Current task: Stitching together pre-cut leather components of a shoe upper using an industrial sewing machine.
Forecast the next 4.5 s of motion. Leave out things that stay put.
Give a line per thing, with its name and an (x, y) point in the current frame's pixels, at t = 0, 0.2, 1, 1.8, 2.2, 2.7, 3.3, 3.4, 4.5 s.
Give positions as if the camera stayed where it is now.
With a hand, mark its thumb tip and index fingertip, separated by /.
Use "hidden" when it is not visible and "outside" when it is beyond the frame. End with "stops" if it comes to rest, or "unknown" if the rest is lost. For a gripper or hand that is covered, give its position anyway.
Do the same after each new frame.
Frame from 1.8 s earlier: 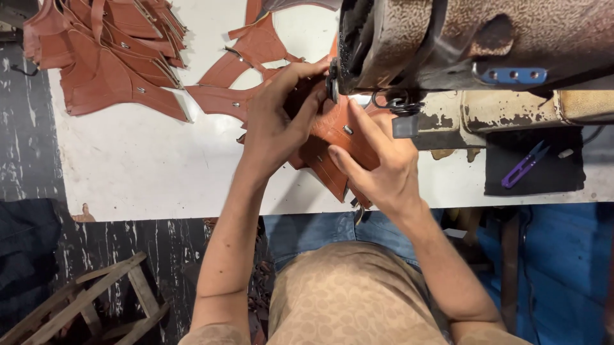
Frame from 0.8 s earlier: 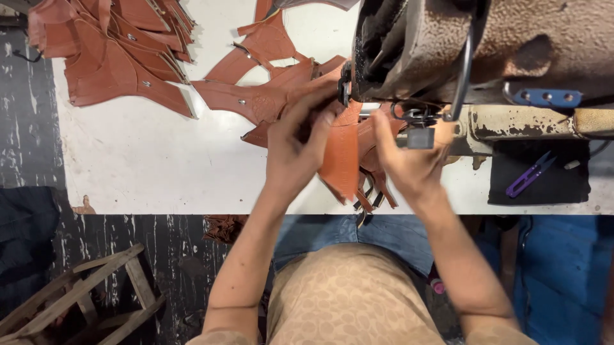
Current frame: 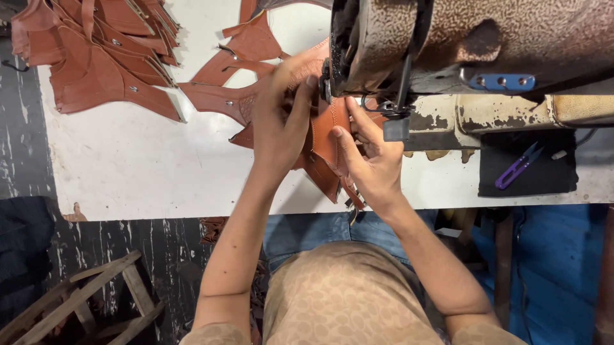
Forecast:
brown leather shoe upper piece: (327, 113) (327, 110) (297, 77) (290, 69) (226, 46) (234, 56) stops
brown leather shoe upper piece: (364, 134) (364, 134) (364, 134) (364, 134) (364, 134) (364, 134) (366, 150) (352, 151) (314, 89)
brown leather shoe upper piece: (317, 168) (317, 168) (317, 168) (317, 168) (317, 168) (304, 151) (274, 153) (274, 150) (250, 132)
left hand: (313, 78)/(312, 58) (293, 52)/(261, 11) (313, 110)/(319, 90) (317, 99)/(327, 82) (245, 87)/(259, 66) (294, 116)/(263, 76) (335, 174)/(319, 143) (348, 178)/(335, 139) (325, 79)/(327, 69)
right hand: (339, 133)/(351, 99) (339, 135)/(352, 101) (388, 123)/(396, 122) (542, 179)/(525, 161) (560, 183)/(538, 164) (554, 170)/(525, 149) (435, 96)/(406, 95) (371, 87)/(365, 102) (338, 138)/(353, 108)

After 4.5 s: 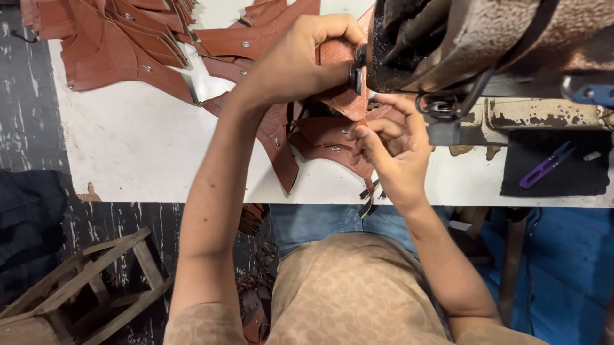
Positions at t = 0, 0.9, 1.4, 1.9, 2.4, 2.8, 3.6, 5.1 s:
brown leather shoe upper piece: (341, 77) (337, 65) (303, 88) (334, 117) (358, 124) (357, 107) (351, 110) (323, 61)
left hand: (355, 67)/(358, 55) (338, 43)/(349, 42) (323, 88)/(339, 80) (333, 123)/(335, 100) (342, 100)/(342, 67) (333, 78)/(341, 68) (341, 115)/(339, 80) (336, 98)/(343, 80)
right hand: (364, 131)/(382, 99) (374, 119)/(372, 89) (394, 113)/(363, 84) (357, 145)/(361, 115) (367, 143)/(377, 105) (361, 130)/(381, 82) (362, 136)/(376, 98) (440, 114)/(451, 102)

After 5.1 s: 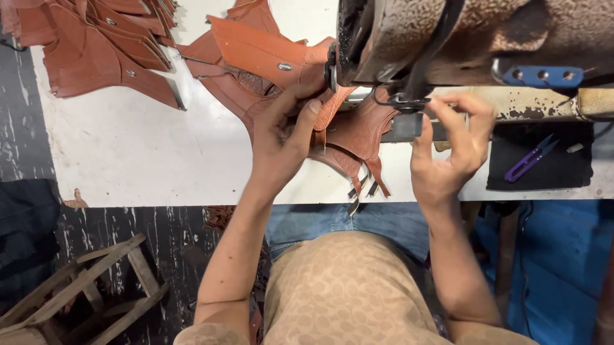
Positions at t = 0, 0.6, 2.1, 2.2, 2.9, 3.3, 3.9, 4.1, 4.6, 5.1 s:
brown leather shoe upper piece: (299, 69) (303, 52) (237, 37) stops
brown leather shoe upper piece: (357, 129) (357, 129) (359, 162) (340, 139) (320, 94) (318, 85) (303, 86) (295, 91) (311, 126) (335, 140)
left hand: (317, 104)/(324, 86) (325, 87)/(336, 71) (355, 176)/(348, 153) (342, 159)/(326, 141) (326, 79)/(338, 71) (326, 71)/(335, 57) (308, 73)/(320, 66) (301, 80)/(313, 75) (305, 118)/(312, 95) (315, 123)/(302, 84)
right hand: (421, 117)/(430, 106) (427, 145)/(428, 133) (381, 170)/(388, 164) (376, 152)/(384, 136) (341, 137)/(354, 116) (340, 137)/(348, 122) (356, 128)/(340, 99) (365, 121)/(340, 93) (370, 118)/(349, 92) (360, 151)/(356, 126)

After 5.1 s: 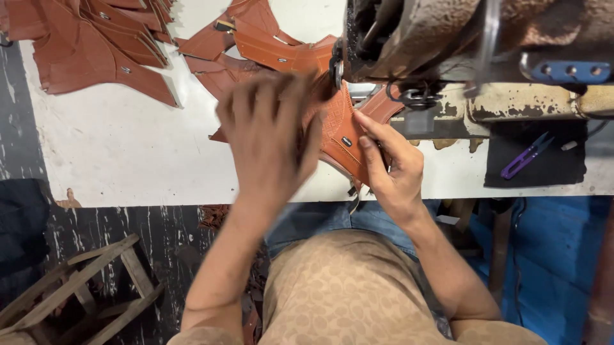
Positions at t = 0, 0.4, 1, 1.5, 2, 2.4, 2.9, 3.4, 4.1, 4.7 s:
brown leather shoe upper piece: (338, 127) (362, 113) (337, 84) (330, 106) (347, 96) (350, 76) (316, 40) (309, 32) (301, 6) (228, 32)
brown leather shoe upper piece: (379, 105) (379, 105) (379, 105) (379, 105) (379, 105) (379, 105) (379, 105) (379, 105) (379, 105) (369, 113)
left hand: (320, 106)/(308, 63) (325, 79)/(331, 65) (315, 68)/(323, 53) (321, 110)/(315, 81) (321, 79)/(329, 56) (307, 51)/(299, 13) (322, 81)/(331, 63) (326, 65)/(333, 56) (312, 64)/(325, 46) (342, 128)/(333, 118)
right hand: (364, 138)/(360, 112) (338, 144)/(368, 88) (363, 102)/(374, 96) (352, 121)/(357, 83) (352, 115)/(361, 81) (382, 113)/(377, 85) (423, 90)/(427, 86) (462, 134)/(461, 120) (488, 127)/(499, 119) (377, 140)/(390, 136)

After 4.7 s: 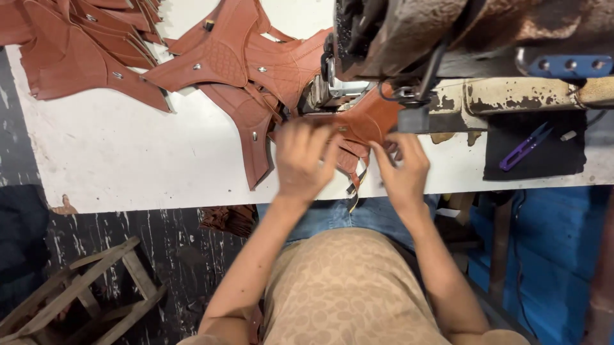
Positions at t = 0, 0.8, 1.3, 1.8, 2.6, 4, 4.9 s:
brown leather shoe upper piece: (363, 120) (304, 87) (321, 81) (322, 67) (275, 96) (341, 138) (291, 120)
left hand: (336, 136)/(327, 126) (311, 77)/(326, 59) (324, 73)/(332, 54) (324, 52)/(325, 47) (298, 87)/(314, 79) (314, 96)/(316, 75) (295, 94)/(304, 76)
right hand: (373, 145)/(385, 141) (349, 131)/(371, 85) (343, 132)/(352, 112) (342, 131)/(344, 113) (375, 113)/(339, 84) (336, 164)/(355, 109) (362, 101)/(376, 90)

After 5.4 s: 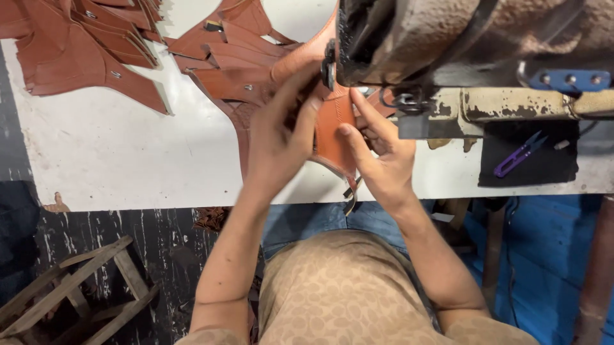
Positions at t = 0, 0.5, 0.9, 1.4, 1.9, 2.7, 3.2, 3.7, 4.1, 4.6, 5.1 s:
brown leather shoe upper piece: (333, 107) (330, 100) (305, 82) (293, 68) (298, 49) (301, 45) (304, 43) (179, 21) (163, 24) (235, 47) (235, 47)
brown leather shoe upper piece: (341, 131) (341, 131) (341, 131) (341, 131) (341, 131) (341, 131) (341, 131) (341, 131) (339, 123) (393, 151) (316, 82)
left hand: (314, 98)/(310, 65) (302, 50)/(295, 21) (298, 105)/(318, 76) (313, 101)/(317, 79) (318, 80)/(322, 63) (316, 80)/(323, 61) (322, 81)/(324, 58) (208, 49)/(207, 28) (238, 58)/(204, 24) (185, 113)/(155, 69) (316, 93)/(301, 35)
right hand: (344, 129)/(356, 92) (340, 123)/(354, 87) (402, 104)/(409, 100) (420, 136)/(423, 113) (425, 146)/(424, 126) unknown

